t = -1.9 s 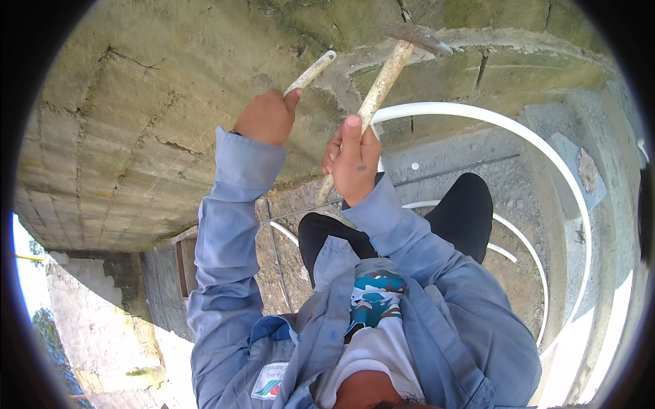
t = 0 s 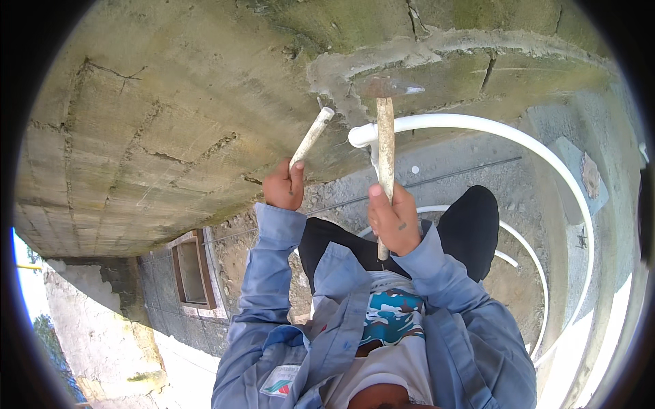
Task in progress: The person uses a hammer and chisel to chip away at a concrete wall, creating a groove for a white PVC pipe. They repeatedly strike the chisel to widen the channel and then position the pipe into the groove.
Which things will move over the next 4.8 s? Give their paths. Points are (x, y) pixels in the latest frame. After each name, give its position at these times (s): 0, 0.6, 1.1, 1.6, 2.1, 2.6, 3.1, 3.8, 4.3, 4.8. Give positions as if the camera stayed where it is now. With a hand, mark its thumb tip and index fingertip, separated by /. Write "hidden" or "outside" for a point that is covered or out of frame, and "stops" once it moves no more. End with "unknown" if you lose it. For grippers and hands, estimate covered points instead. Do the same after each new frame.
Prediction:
hammer with wooden handle: (386, 143) (360, 147) (352, 129) (352, 131) (362, 129) (356, 135) (385, 173) (381, 172) (378, 173) (354, 158)
chisel with white tube handle: (310, 139) (307, 113) (303, 110) (304, 110) (306, 110) (314, 109) (317, 122) (304, 122) (308, 121) (309, 118)
left hand: (301, 162)/(298, 168) (299, 135)/(292, 146) (299, 134)/(289, 146) (302, 134)/(293, 148) (301, 132)/(294, 147) (307, 126)/(299, 141) (315, 143)/(304, 157) (300, 143)/(290, 158) (302, 142)/(292, 155) (301, 139)/(292, 148)
right hand: (372, 185)/(374, 203) (362, 189)/(370, 190) (345, 161)/(354, 167) (348, 162)/(356, 167) (360, 163)/(363, 173) (353, 163)/(359, 170) (371, 201)/(375, 206) (361, 200)/(370, 201) (361, 196)/(369, 196) (344, 174)/(355, 172)

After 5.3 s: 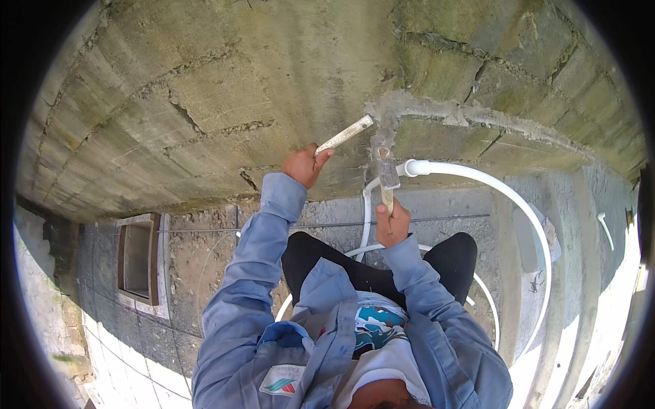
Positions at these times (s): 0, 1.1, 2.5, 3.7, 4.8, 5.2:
hammer with wooden handle: (387, 192) (399, 231) (377, 221) (351, 199) (359, 171) (360, 173)
left hand: (332, 150)/(316, 157) (332, 149)/(315, 156) (329, 144)/(314, 150) (324, 139)/(313, 145) stops
right hand: (378, 205)/(382, 208) (375, 208)/(378, 210) (367, 207)/(374, 203) (353, 211)/(364, 209) (361, 192)/(374, 196) (362, 194)/(374, 200)

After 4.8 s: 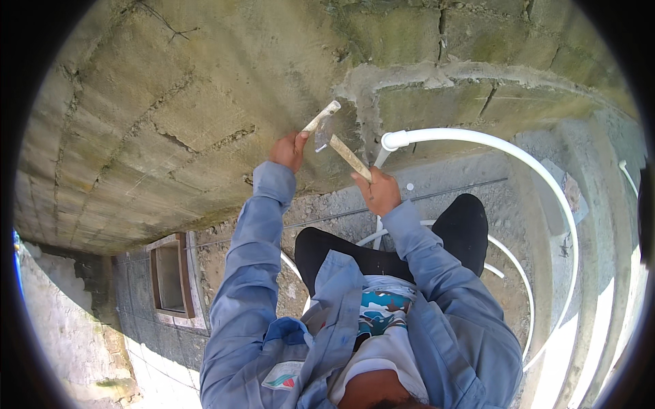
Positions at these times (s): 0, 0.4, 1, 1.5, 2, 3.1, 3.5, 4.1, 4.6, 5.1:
hammer with wooden handle: (349, 156) (350, 158) (361, 186) (360, 189) (386, 170) (434, 173) (442, 160) (375, 132) (379, 136) (372, 134)
chisel with white tube handle: (318, 120) (319, 120) (339, 116) (336, 125) (334, 120) (333, 120) (333, 120) (342, 117) (339, 117) (334, 118)
left hand: (306, 131)/(303, 139) (305, 131)/(302, 138) (334, 140)/(316, 155) (328, 146)/(311, 157) (328, 141)/(311, 157) (327, 140)/(320, 159) (328, 140)/(318, 158) (338, 137)/(326, 156) (332, 137)/(322, 156) (329, 137)/(319, 155)
right hand: (354, 177)/(369, 179) (356, 179)/(372, 183) (368, 206)/(380, 214) (367, 208)/(377, 215) (380, 199)/(377, 205) (378, 179)/(380, 182) (387, 176)/(384, 179) (376, 164)/(377, 176) (372, 167)/(372, 178) (368, 167)/(369, 178)

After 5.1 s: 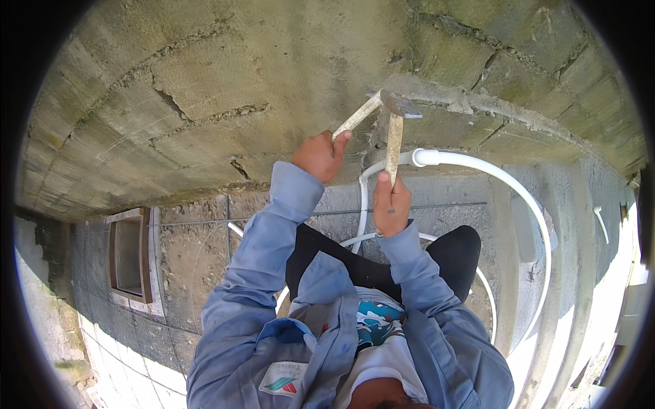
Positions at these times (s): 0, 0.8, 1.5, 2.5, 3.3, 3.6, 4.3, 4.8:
hammer with wooden handle: (394, 143) (420, 179) (415, 174) (384, 151) (405, 179) (406, 179) (400, 181) (421, 212)
chisel with white tube handle: (357, 118) (374, 126) (364, 115) (359, 115) (358, 120) (357, 119) (349, 119) (350, 117)
left hand: (350, 135)/(331, 152) (360, 147)/(338, 156) (351, 137)/(326, 148) (348, 134)/(325, 148) (348, 143)/(321, 156) (346, 141)/(320, 153) (337, 139)/(314, 146) (336, 137)/(315, 145)
right hand: (384, 176)/(379, 186) (403, 206)/(397, 222) (397, 181)/(385, 187) (379, 184)/(377, 189) (393, 204)/(385, 215) (393, 203)/(385, 213) (380, 195)/(379, 199) (391, 202)/(385, 197)

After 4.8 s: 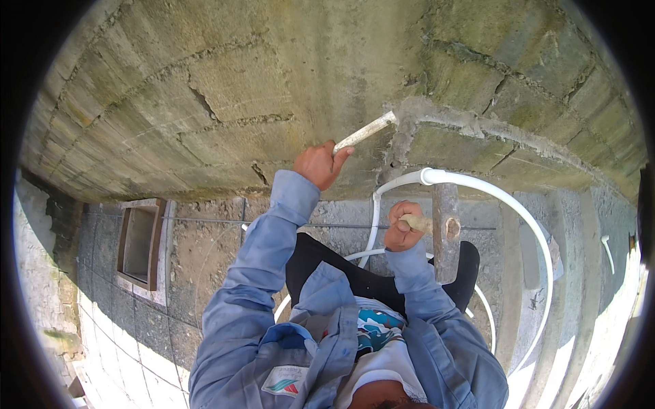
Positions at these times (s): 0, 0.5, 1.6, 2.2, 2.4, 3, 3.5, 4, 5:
hammer with wooden handle: (425, 225) (389, 224) (365, 175) (371, 217) (373, 171) (372, 179) (351, 211) (396, 183) (415, 136)
chisel with white tube handle: (363, 132) (357, 130) (351, 129) (344, 128) (347, 128) (352, 122) (348, 129) (359, 127) (385, 141)
left hand: (349, 150)/(330, 157) (342, 146)/(326, 152) (334, 146)/(326, 151) (335, 142)/(325, 149) (336, 140)/(326, 148) (336, 145)/(327, 149) (335, 144)/(327, 157) (350, 153)/(351, 163) (381, 156)/(399, 175)
right hand: (396, 214)/(392, 210) (376, 206)/(381, 211) (368, 203)/(380, 209) (377, 204)/(386, 203) (375, 193)/(385, 200) (376, 201)/(384, 206) (372, 211)/(386, 212) (409, 218)/(421, 219) (441, 160)/(470, 152)

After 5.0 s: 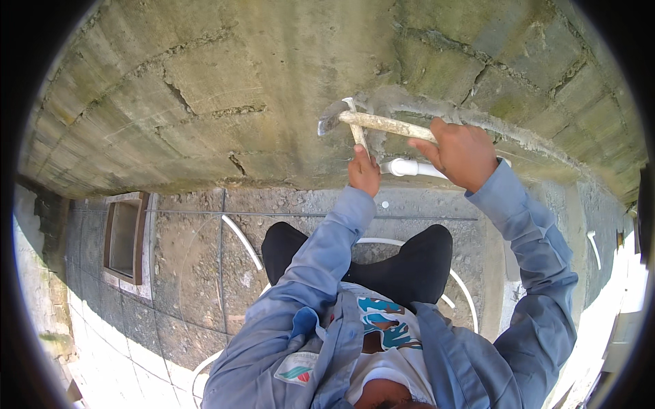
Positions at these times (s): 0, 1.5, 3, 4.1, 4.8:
hammer with wooden handle: (384, 125) (396, 225) hidden (393, 209) (386, 226)
chisel with white tube handle: (357, 130) (322, 147) (314, 167) (359, 124) (359, 132)
left hand: (353, 145)/(372, 164) (318, 169)/(321, 184) (311, 185)/(303, 192) (356, 142)/(335, 150) (356, 150)/(334, 168)
right hand: (411, 149)/(442, 141) (420, 240)/(445, 237) (403, 227)/(404, 225) (414, 217)/(423, 214) (405, 228)/(413, 221)

